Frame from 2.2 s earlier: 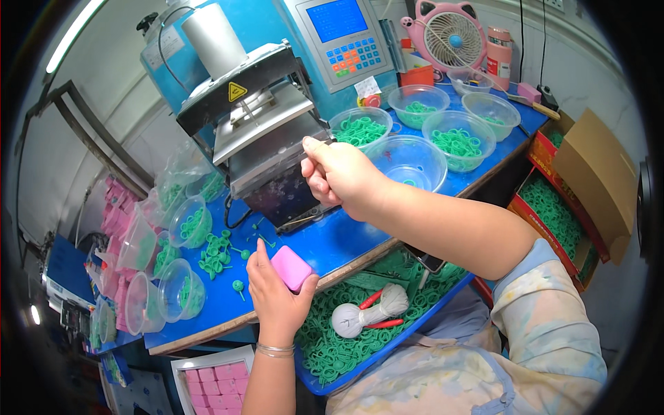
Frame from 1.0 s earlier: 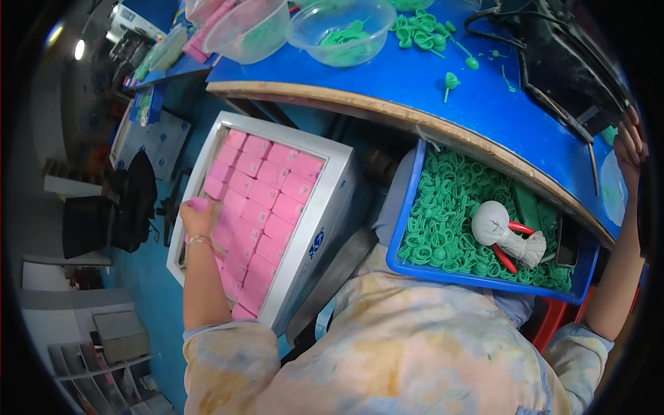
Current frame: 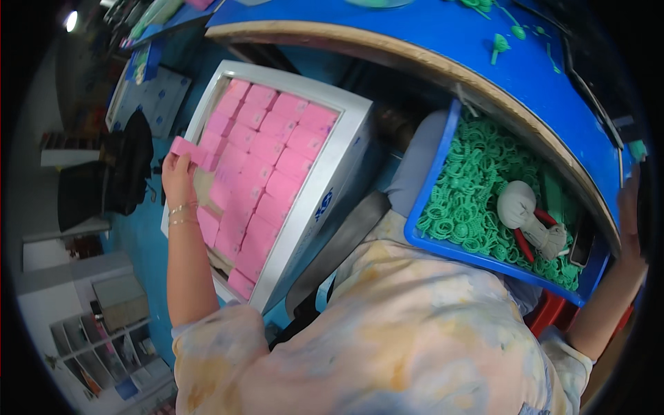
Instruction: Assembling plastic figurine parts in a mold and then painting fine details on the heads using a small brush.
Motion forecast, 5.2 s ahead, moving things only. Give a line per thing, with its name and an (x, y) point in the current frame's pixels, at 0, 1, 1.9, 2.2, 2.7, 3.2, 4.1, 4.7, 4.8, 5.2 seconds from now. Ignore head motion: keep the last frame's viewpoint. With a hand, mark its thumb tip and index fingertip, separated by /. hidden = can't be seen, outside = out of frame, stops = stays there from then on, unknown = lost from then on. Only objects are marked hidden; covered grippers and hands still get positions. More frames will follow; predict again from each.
pink two-part rubber mold: (191, 153) (592, 137) (599, 159) (596, 161) (592, 160) (612, 185) (565, 255) (570, 254) (574, 255) (569, 245)
green figurine head with stem: hidden hidden hidden hidden (574, 148) (611, 183) (564, 228) (569, 231) stops
left hand: (191, 152)/(187, 146) (575, 169)/(572, 108) (589, 188)/(594, 130) (588, 196)/(585, 129) (574, 171)/(569, 115) (616, 206)/(611, 132) (577, 155)/(590, 211) (579, 166)/(586, 222) (582, 168)/(589, 219) (580, 172)/(580, 198)

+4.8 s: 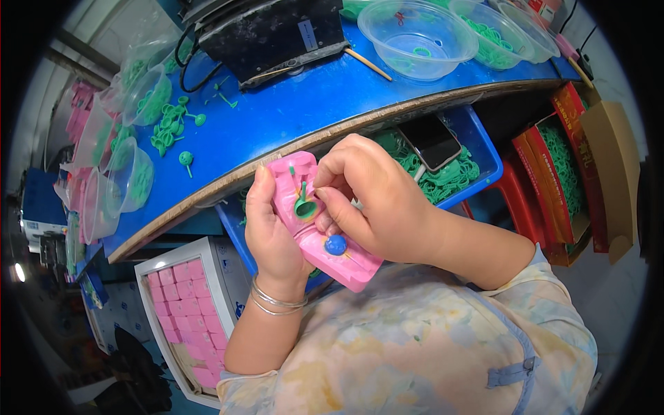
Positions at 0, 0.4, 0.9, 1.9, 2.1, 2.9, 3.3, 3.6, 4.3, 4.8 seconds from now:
pink two-part rubber mold: (317, 223) (312, 220) (302, 214) (252, 183) (244, 127) (265, 120) stops
green figurine head with stem: (305, 207) (305, 205) (297, 204) (317, 170) (325, 161) (312, 181) (303, 189) (302, 189) (305, 188) (307, 191)
left hand: (255, 165)/(313, 174) (255, 172)/(300, 168) (235, 179)/(278, 163) (207, 155)/(218, 139) (251, 120)/(221, 108) (327, 204)/(307, 155) (316, 208)/(292, 162) (314, 207)/(289, 160) (314, 210)/(294, 165) (312, 210)/(293, 170)
right hand: (324, 199)/(331, 183) (320, 199)/(333, 190) (316, 193)/(330, 184) (340, 188)/(342, 173) (352, 186)/(359, 166) (341, 198)/(347, 182) (334, 199)/(340, 183) (330, 206)/(342, 191) (330, 208)/(344, 193) (328, 209)/(346, 196)

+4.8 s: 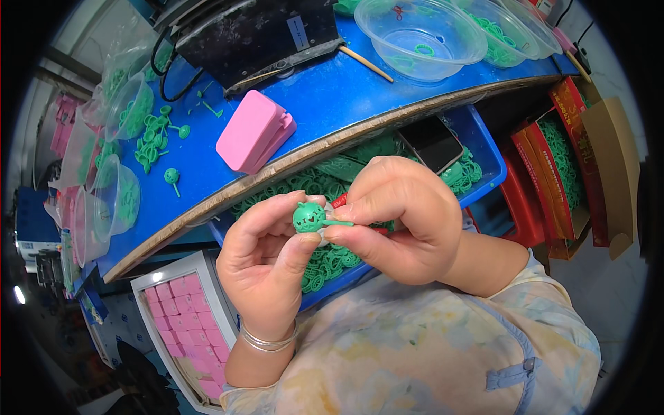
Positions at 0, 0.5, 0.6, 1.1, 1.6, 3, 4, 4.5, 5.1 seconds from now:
green figurine head with stem: (309, 218) (309, 213) (310, 212) (289, 209) (298, 219) (289, 248) (284, 261) (287, 262) (292, 255)
wooden-handled fine blade tool: (365, 63) (365, 63) (365, 63) (365, 63) (361, 57) (388, 254) (362, 272) (359, 261) (369, 257)
left hand: (316, 237)/(292, 194) (313, 234)/(290, 190) (312, 233)/(293, 188) (294, 226)/(276, 183) (299, 233)/(289, 192) (278, 267)/(285, 218) (303, 284)/(273, 241) (320, 277)/(271, 250) (288, 275)/(293, 224)
right hand: (334, 237)/(354, 224) (333, 243)/(346, 227) (333, 245)/(343, 229) (337, 240)/(346, 202) (335, 116)/(361, 87) (355, 260)/(329, 245) (325, 270)/(329, 248) (325, 254)/(321, 242) (332, 251)/(329, 237)

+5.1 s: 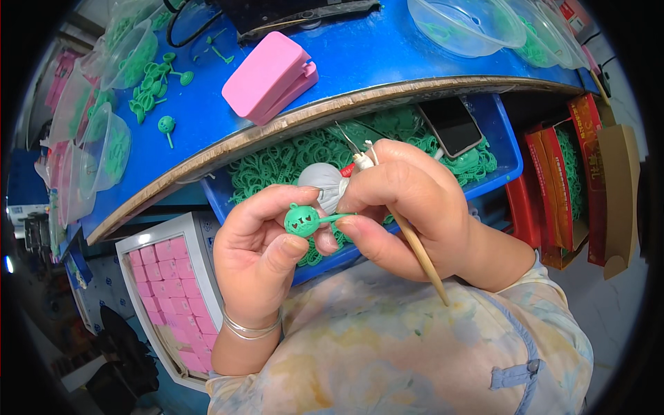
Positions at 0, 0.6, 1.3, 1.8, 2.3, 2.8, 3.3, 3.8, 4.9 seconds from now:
green figurine head with stem: (303, 221) (307, 215) (301, 228) (303, 231) (305, 231) (301, 225) (296, 219) (303, 212) (299, 207)
wooden-handled fine blade tool: (408, 231) (419, 223) (403, 231) (406, 230) (408, 228) (406, 231) (398, 236) (404, 238) (397, 241)
left hand: (298, 246)/(305, 185) (328, 248)/(297, 179) (325, 261)/(297, 200) (317, 258)/(299, 202) (314, 254)/(302, 206) (311, 251)/(297, 192) (301, 247)/(287, 178) (308, 236)/(294, 178) (307, 235)/(289, 174)
right hand: (348, 222)/(351, 204) (349, 208)/(354, 198) (342, 221)/(353, 211) (343, 226)/(354, 213) (347, 226)/(358, 211) (345, 227)/(355, 216) (338, 233)/(348, 213) (338, 228)/(338, 198) (336, 232)/(340, 207)

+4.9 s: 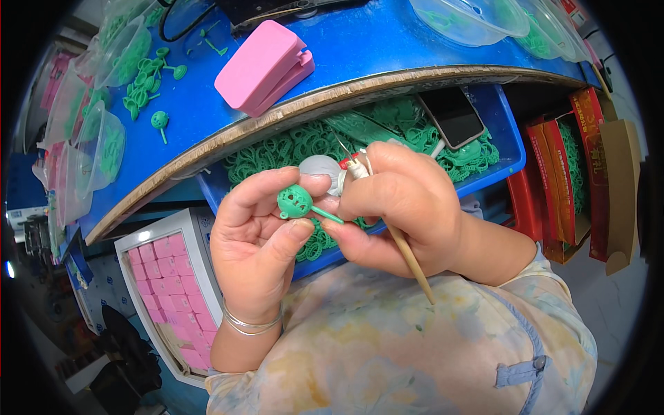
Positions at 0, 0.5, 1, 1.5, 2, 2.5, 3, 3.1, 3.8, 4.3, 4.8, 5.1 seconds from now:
green figurine head with stem: (295, 202) (279, 207) (289, 211) (295, 219) (303, 219) (303, 217) (303, 211) (302, 209) (293, 213) (298, 216) stops
wooden-handled fine blade tool: (399, 240) (459, 199) (468, 218) (465, 242) (468, 201) (458, 241) (463, 262) (461, 259) (464, 225) (469, 204) (464, 203) (463, 203)
left hand: (304, 232)/(284, 168) (273, 227)/(276, 165) (277, 228)/(286, 168) (273, 233)/(299, 179) (294, 237)/(305, 180) (302, 242)/(298, 185) (306, 238)/(291, 183) (307, 234)/(288, 177) (263, 223)/(295, 178) (257, 218)/(307, 182) stops
right hand: (334, 227)/(338, 202) (381, 225)/(355, 188) (361, 225)/(341, 205) (357, 224)/(334, 213) (357, 226)/(356, 217) (349, 244)/(347, 225) (373, 247)/(350, 228) (377, 242)/(355, 221) (367, 240)/(354, 212) (358, 247)/(345, 217) stops

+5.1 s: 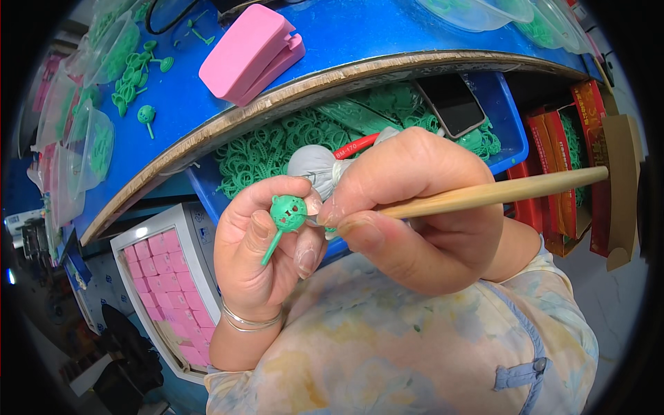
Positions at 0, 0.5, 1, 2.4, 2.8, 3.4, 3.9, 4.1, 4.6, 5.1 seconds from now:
green figurine head with stem: (288, 213) (290, 214) (290, 209) (272, 200) (274, 205) (273, 205) (274, 206) (272, 207) (272, 218) (273, 217)
wooden-handled fine blade tool: (472, 196) (478, 206) (478, 207) (454, 237) (447, 245) (443, 247) (440, 252) (440, 258) (443, 271) (438, 266)
left hand: (242, 213)/(298, 176) (250, 213)/(298, 178) (253, 212)/(298, 178) (236, 197)/(281, 167) (227, 199)/(284, 167) (220, 199)/(284, 168) (220, 198)/(284, 172) (220, 198)/(282, 179) (223, 218)/(284, 194) (226, 217)/(283, 190)
right hand: (355, 245)/(334, 214) (347, 242)/(332, 226) (344, 238)/(330, 222) (357, 233)/(311, 209) (344, 229)/(330, 213) (341, 235)/(323, 216) (337, 229)/(316, 225) (331, 234)/(305, 228) (311, 247)/(300, 240) (324, 245)/(307, 248)

